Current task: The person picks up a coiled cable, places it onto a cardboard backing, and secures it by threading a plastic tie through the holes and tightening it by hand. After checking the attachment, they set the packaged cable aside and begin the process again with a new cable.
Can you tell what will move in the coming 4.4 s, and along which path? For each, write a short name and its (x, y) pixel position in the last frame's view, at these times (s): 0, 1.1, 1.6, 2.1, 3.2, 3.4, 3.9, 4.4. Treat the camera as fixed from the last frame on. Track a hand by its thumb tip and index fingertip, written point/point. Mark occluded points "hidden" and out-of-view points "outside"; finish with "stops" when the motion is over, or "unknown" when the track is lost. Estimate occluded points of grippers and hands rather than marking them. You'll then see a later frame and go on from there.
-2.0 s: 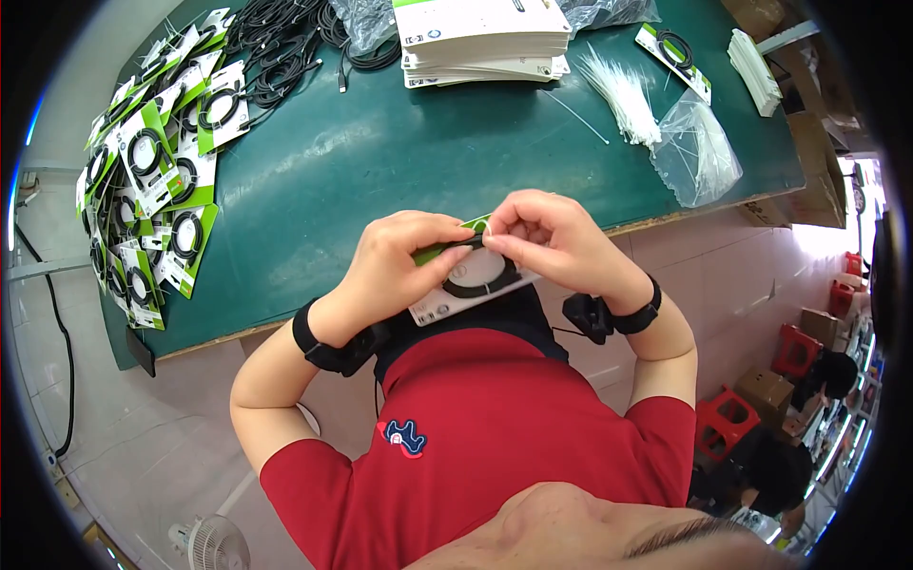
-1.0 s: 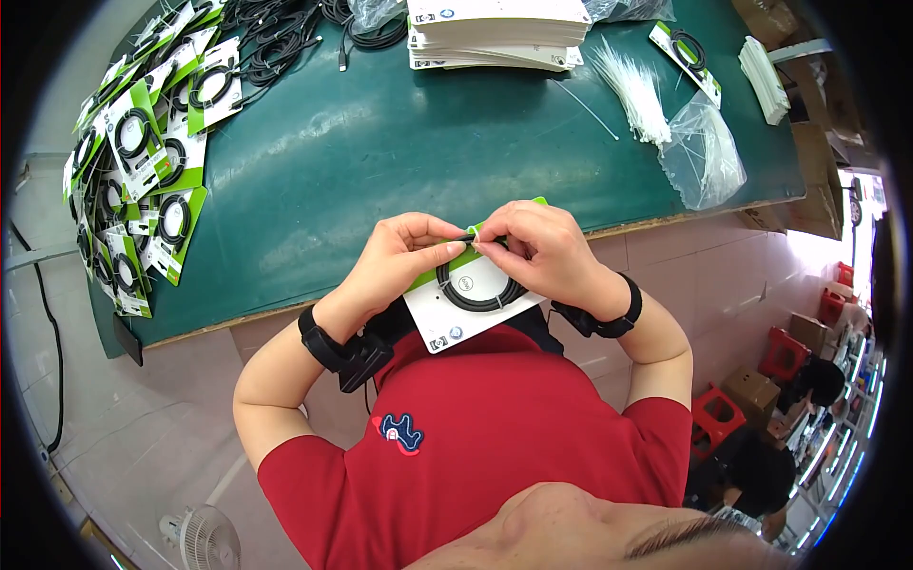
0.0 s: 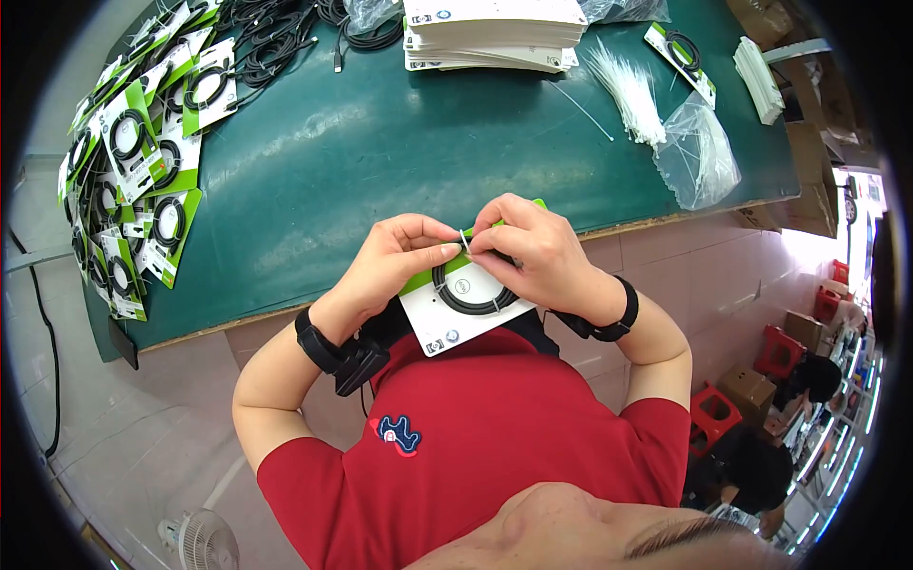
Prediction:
green and white card with coiled cable: (471, 288) (477, 300) (475, 301) (473, 299) (512, 252) (508, 248) (507, 238) (483, 203)
right hand: (477, 252)/(481, 247) (486, 262)/(493, 254) (485, 263)/(492, 256) (485, 267)/(488, 261) (531, 222)/(499, 193) (500, 245)/(484, 204) (503, 233)/(481, 200) (523, 167)/(515, 147)

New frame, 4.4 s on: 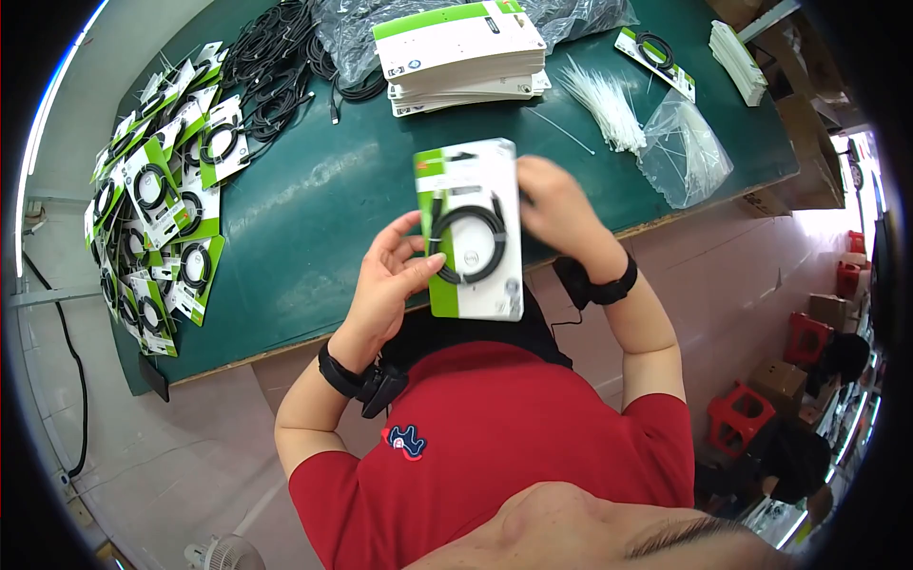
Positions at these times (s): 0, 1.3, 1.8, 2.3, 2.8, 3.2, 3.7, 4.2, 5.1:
green and white card with coiled cable: (471, 231) (437, 233) (435, 232) (436, 232) (440, 232) (436, 231) (440, 229) (432, 228) (453, 316)
white zip tie: (562, 130) (562, 130) (562, 130) (562, 130) (562, 130) (562, 130) (562, 130) (562, 130) (543, 161)
left hand: (441, 264)/(428, 223) (440, 278)/(429, 261) (440, 276)/(428, 262) (439, 273)/(430, 257) (442, 274)/(434, 260) (442, 276)/(434, 261) (440, 271)/(433, 254) (437, 280)/(438, 260) (451, 317)/(458, 293)
right hand: (503, 194)/(493, 177) (481, 264)/(469, 254) (484, 261)/(473, 252) (478, 263)/(473, 249) (453, 221)/(442, 213) (462, 236)/(451, 225) (481, 263)/(472, 253) (476, 280)/(469, 268) (557, 195)/(538, 185)

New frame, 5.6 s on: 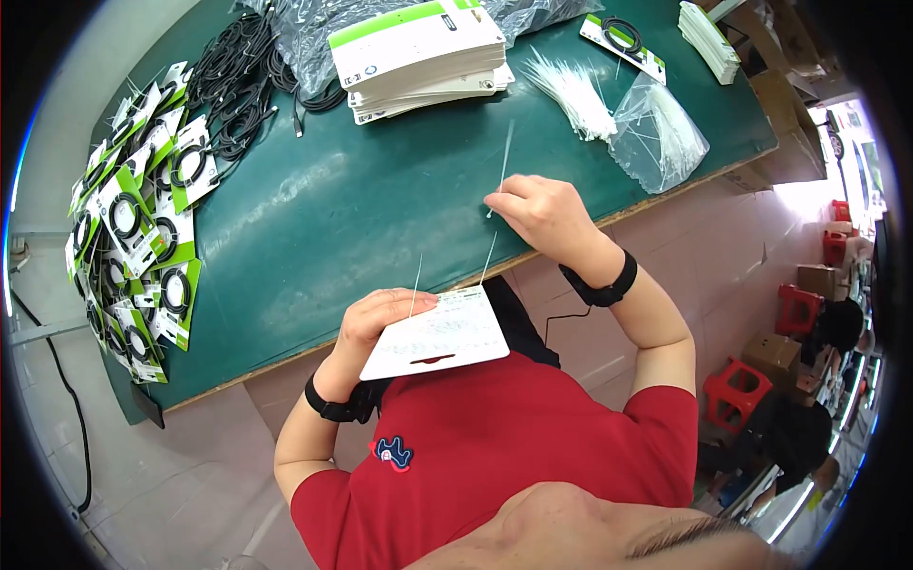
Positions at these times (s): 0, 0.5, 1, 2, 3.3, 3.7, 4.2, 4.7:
green and white card with coiled cable: (439, 333) (458, 376) (462, 376) (462, 374) (407, 208) (377, 187) (463, 228) (400, 205)
white zip tie: (504, 168) (481, 266) (466, 250) (462, 252) (446, 287) (457, 293) (470, 299) (439, 251)
left hand: (426, 335)/(430, 308) (436, 349)/(443, 324) (436, 347)/(451, 329) (446, 350)/(455, 330) (424, 278)/(416, 249) (405, 258)/(394, 238) (419, 269)/(413, 242) (412, 248)/(409, 230)
right hand: (505, 208)/(494, 203) (490, 213)/(484, 204) (464, 213)/(463, 207) (451, 247)/(454, 254) (444, 266)/(441, 255) (460, 303)/(464, 293) (449, 257)/(437, 267) (449, 263)/(439, 260)

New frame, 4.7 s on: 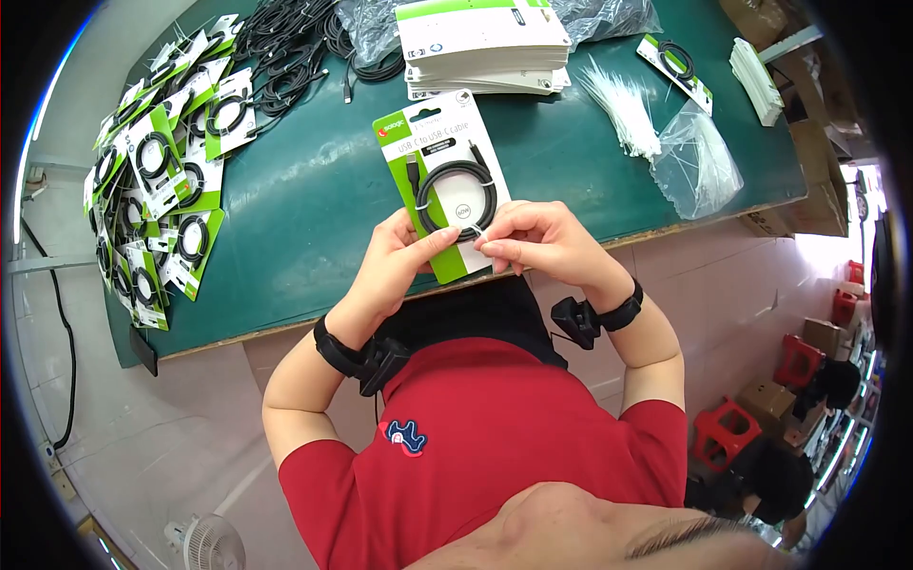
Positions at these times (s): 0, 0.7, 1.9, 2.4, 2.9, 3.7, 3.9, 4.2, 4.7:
right hand: (489, 250)/(479, 245) (483, 230)/(482, 223) (479, 232)/(482, 227) (488, 234)/(492, 226) (491, 232)/(497, 225) unknown

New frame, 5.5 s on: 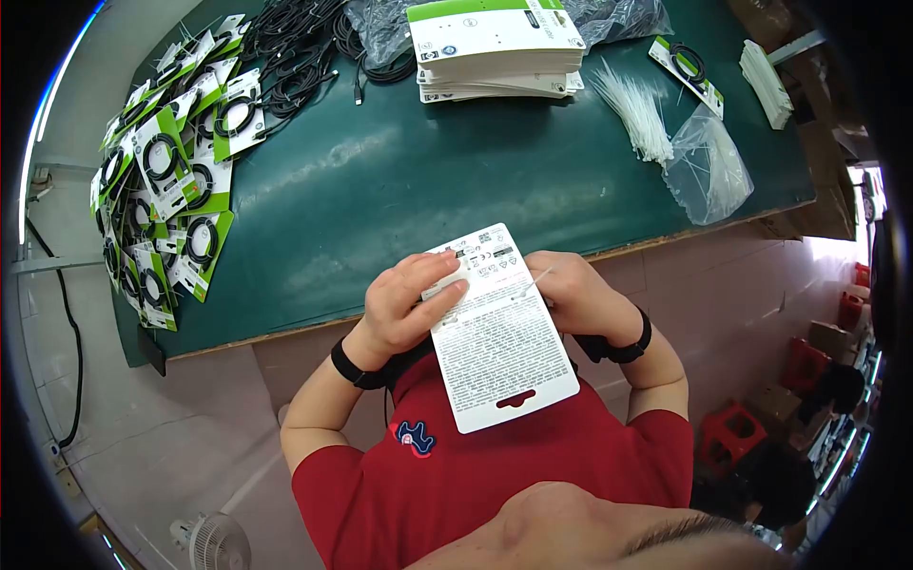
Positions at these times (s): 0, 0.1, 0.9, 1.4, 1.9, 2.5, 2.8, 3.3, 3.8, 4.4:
green and white card with coiled cable: (496, 328) (496, 327) (450, 207) (455, 207) (456, 207) (449, 198) (453, 199) (461, 200) (462, 202) (455, 214)
white zip tie: hidden hidden (498, 281) (484, 247) (482, 248) (481, 241) (480, 238) (479, 238) (480, 250) (472, 274)
left hand: (457, 297)/(458, 281) (459, 296)/(458, 277) (461, 277)/(452, 245) (460, 248)/(463, 231) (458, 242)/(464, 230) (456, 240)/(457, 222) unknown
right hand: (512, 313)/(502, 285) (510, 312)/(501, 285) (512, 307)/(514, 296) (493, 251)/(496, 243) (487, 256)/(491, 250) (491, 255)/(494, 251) (492, 250)/(492, 246) (504, 256)/(500, 227) (504, 269)/(494, 240) (495, 281)/(493, 263)

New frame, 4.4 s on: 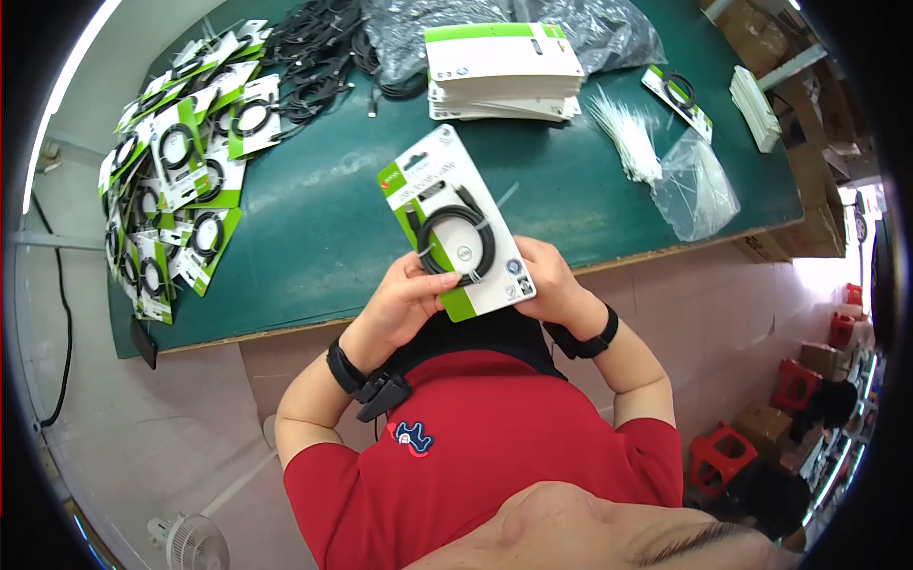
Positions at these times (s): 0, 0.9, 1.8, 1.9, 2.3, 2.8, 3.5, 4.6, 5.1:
green and white card with coiled cable: (456, 224) (251, 150) stops
coiled black cable: hidden (313, 88) (324, 109) (323, 127) (339, 140) (432, 206) (489, 206) (508, 207) (499, 208)
small coiled black cable: hidden (301, 105) (322, 126) (335, 153) (334, 170) stops
left hand: (452, 273)/(462, 246) (184, 135)/(187, 130) (320, 138)/(312, 126) (313, 137)/(307, 128) (312, 161)/(330, 160) (406, 221)/(421, 221) (455, 205)/(460, 169) (449, 159)/(470, 139) (479, 186)/(488, 157)
right hand: (493, 284)/(493, 266) (529, 235)/(536, 234) (526, 233)/(534, 232) (528, 236)/(535, 234) (519, 246)/(524, 243) (491, 269)/(483, 234) (527, 189)/(498, 172) (524, 183)/(504, 158) (516, 180)/(502, 156)

